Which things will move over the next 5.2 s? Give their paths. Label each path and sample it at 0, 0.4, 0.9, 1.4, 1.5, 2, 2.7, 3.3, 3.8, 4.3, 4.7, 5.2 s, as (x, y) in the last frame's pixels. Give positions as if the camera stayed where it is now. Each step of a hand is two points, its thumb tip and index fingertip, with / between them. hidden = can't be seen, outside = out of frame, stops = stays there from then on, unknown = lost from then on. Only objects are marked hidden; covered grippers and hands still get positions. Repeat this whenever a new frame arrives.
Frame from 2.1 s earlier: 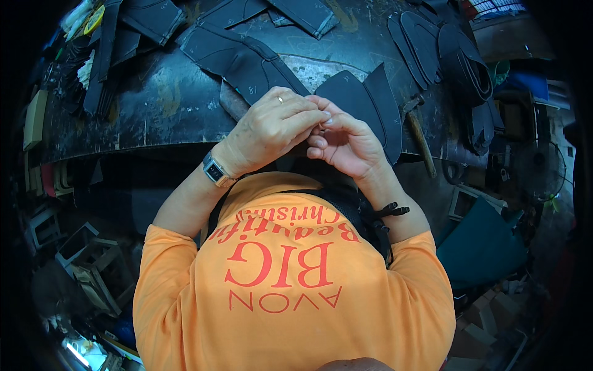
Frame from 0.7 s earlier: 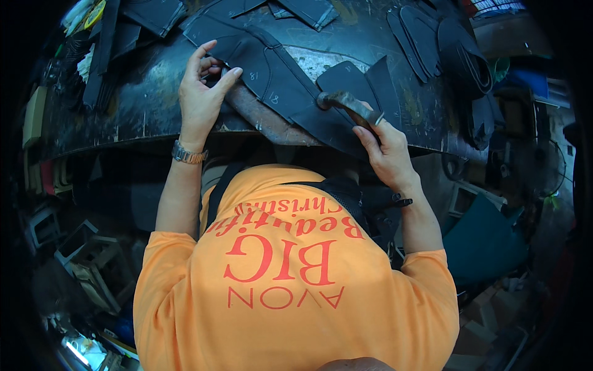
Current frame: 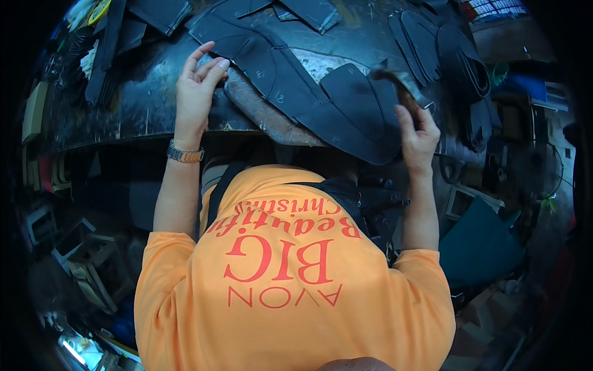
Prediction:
black shoe upper with teal lining: (304, 100) (307, 98) (302, 129) (265, 112) (269, 109) (299, 82) (308, 107) (317, 110) stops
claw hammer with wooden handle: (408, 100) (419, 117) stops
left hand: (229, 63)/(217, 45) (227, 45)/(215, 30) (213, 40)/(236, 26) (284, 74)/(283, 64) (287, 29)/(286, 6) (316, 74)/(313, 52) (307, 48)/(330, 28) (325, 50)/(352, 38) (334, 52)/(359, 39) (339, 55)/(363, 39) stops
right hand: (395, 111)/(398, 101) (378, 106)/(404, 79) (393, 116)/(396, 94) (360, 153)/(353, 138) (357, 147)/(354, 128) (332, 163)/(328, 150) (361, 101)/(346, 76) (350, 111)/(353, 75) (350, 106)/(354, 75) (352, 105)/(355, 76) (350, 108)/(356, 77) (348, 108)/(355, 82)

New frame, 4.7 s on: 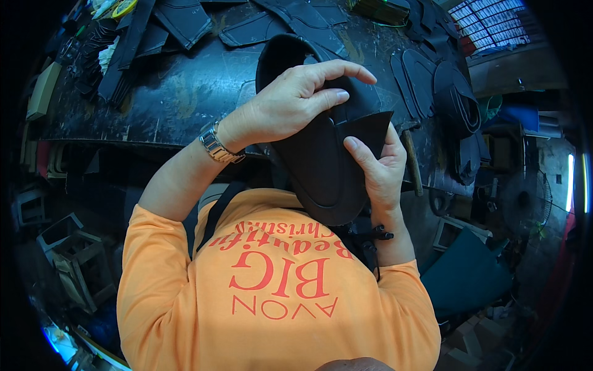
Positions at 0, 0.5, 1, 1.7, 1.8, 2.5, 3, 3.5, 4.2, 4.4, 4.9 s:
black shoe upper with teal lining: (322, 137) (321, 137) (319, 137) (313, 145) (311, 144) (315, 144) (317, 147) (326, 142) (325, 145) (322, 145) (318, 144)
left hand: (344, 96)/(367, 82) (344, 94)/(367, 84) (339, 95)/(360, 92) (328, 126)/(348, 93) (327, 125)/(346, 91) (322, 131)/(343, 80) (322, 132)/(345, 80) (312, 133)/(332, 62) (322, 126)/(344, 56) (328, 124)/(356, 59) (326, 120)/(358, 68)
right hand: (350, 142)/(357, 114) (347, 141)/(356, 118) (347, 136)/(353, 119) (342, 130)/(343, 120) (343, 128)/(343, 123) (351, 123)/(351, 130) (352, 112)/(347, 119) (367, 111)/(364, 102) (352, 130)/(344, 114) (349, 131)/(344, 119) (345, 133)/(343, 113)

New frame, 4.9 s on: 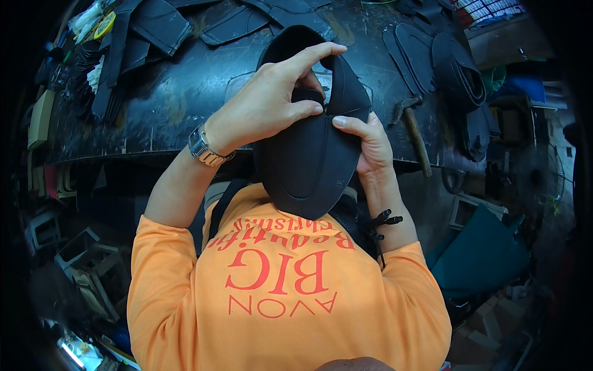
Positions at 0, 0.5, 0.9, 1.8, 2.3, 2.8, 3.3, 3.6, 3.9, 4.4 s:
black shoe upper with teal lining: (310, 133) (320, 118) (315, 112) (311, 117) (318, 118) (319, 128) (328, 124) (288, 65) (360, 73) (302, 93)
left hand: (316, 106)/(341, 47) (276, 94)/(276, 69) (287, 95)/(278, 68) (268, 83)/(274, 72) (264, 78)/(269, 67) (326, 121)/(322, 92) (326, 111)/(323, 91) (268, 89)/(261, 58) (261, 96)/(250, 62) (308, 122)/(283, 56)
right hand: (338, 118)/(335, 97) (359, 116)/(357, 97) (357, 117)/(362, 100) (370, 114)/(357, 104) (374, 113)/(362, 100) (363, 110)/(351, 101) (370, 110)/(356, 97) (340, 122)/(326, 98) (386, 101)/(392, 73) (327, 128)/(292, 140)

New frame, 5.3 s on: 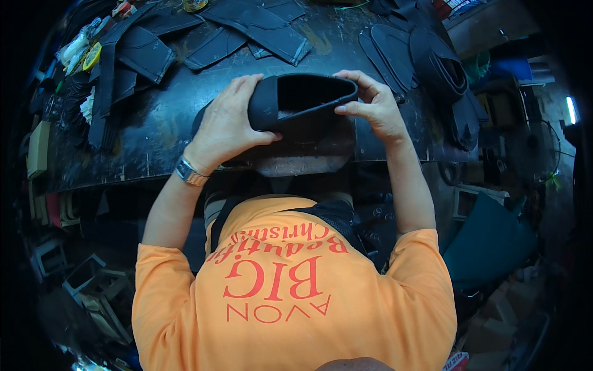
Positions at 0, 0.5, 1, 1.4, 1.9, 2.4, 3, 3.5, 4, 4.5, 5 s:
black shoe upper with teal lining: (283, 109) (278, 134) (282, 141) (278, 144) (277, 144) (273, 145) (298, 111) (316, 103) (306, 116) (305, 117) (302, 122)
left hand: (272, 134)/(259, 73) (271, 150)/(256, 95) (265, 150)/(253, 127) (261, 148)/(250, 131) (260, 142)/(248, 130) (259, 145)/(247, 132) (281, 118)/(274, 108) (306, 120)/(300, 103) (271, 105)/(285, 104) (271, 113)/(284, 97) (274, 151)/(274, 130)
right hand: (336, 112)/(334, 78) (345, 119)/(344, 93) (345, 128)/(343, 110) (345, 129)/(343, 112) (342, 128)/(340, 111) (341, 121)/(334, 107) (361, 110)/(354, 73) (317, 121)/(318, 99) (308, 129)/(305, 106) (307, 132)/(306, 109) (311, 128)/(311, 106)

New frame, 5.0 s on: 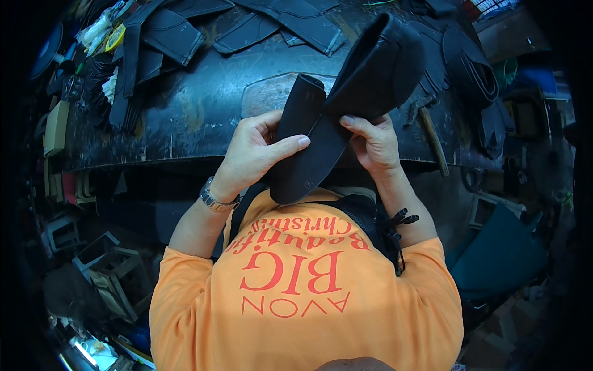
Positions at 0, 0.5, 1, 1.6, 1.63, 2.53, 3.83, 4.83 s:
black shoe upper with teal lining: (335, 113) (329, 119) (328, 120) (360, 88) (359, 88) (337, 96) (338, 96) (301, 117)
claw hammer with wooden handle: (429, 129) (429, 129) (429, 129) (429, 129) (429, 129) (431, 123) (363, 108) (364, 104)
left hand: (306, 141)/(307, 119) (294, 108)/(311, 94) (296, 102)/(312, 94) (301, 160)/(289, 95) (289, 143)/(278, 81) (287, 48)/(286, 30) (301, 53)/(294, 36) (317, 47)/(282, 36)
right hand: (344, 120)/(346, 99) (335, 134)/(333, 109) (332, 136)/(330, 108) (374, 87)/(369, 83) (371, 86)/(367, 84) (433, 137)/(442, 121) (371, 126)/(369, 101) (366, 119)/(368, 94)

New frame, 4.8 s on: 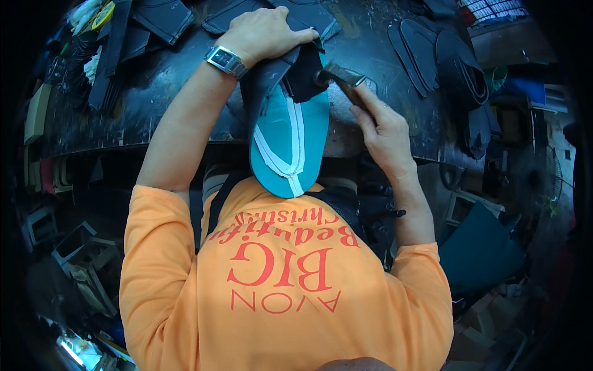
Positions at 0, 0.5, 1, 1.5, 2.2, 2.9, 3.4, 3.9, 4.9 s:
black shoe upper with teal lining: (287, 104) (285, 106) (283, 103) (286, 101) (303, 75) (339, 79) (466, 67) (463, 68) (476, 85)
claw hammer with wooden handle: (355, 95) (363, 91) (338, 114) (373, 94) (416, 118) stops
left hand: (311, 34)/(275, 20) (308, 27)/(267, 21) (296, 34)/(274, 21) (291, 22)/(271, 11) (312, 178)/(336, 158) (235, 74)/(237, 59) (241, 84)/(244, 78) (248, 88)/(249, 80) (228, 15)/(233, 10)
right hand: (355, 110)/(359, 85) (357, 114)/(360, 89) (336, 130)/(334, 103) (373, 108)/(379, 86) (363, 134)/(378, 103) (367, 143)/(374, 133) (473, 100)/(479, 94) (469, 90)/(476, 83) (361, 86)/(361, 72)

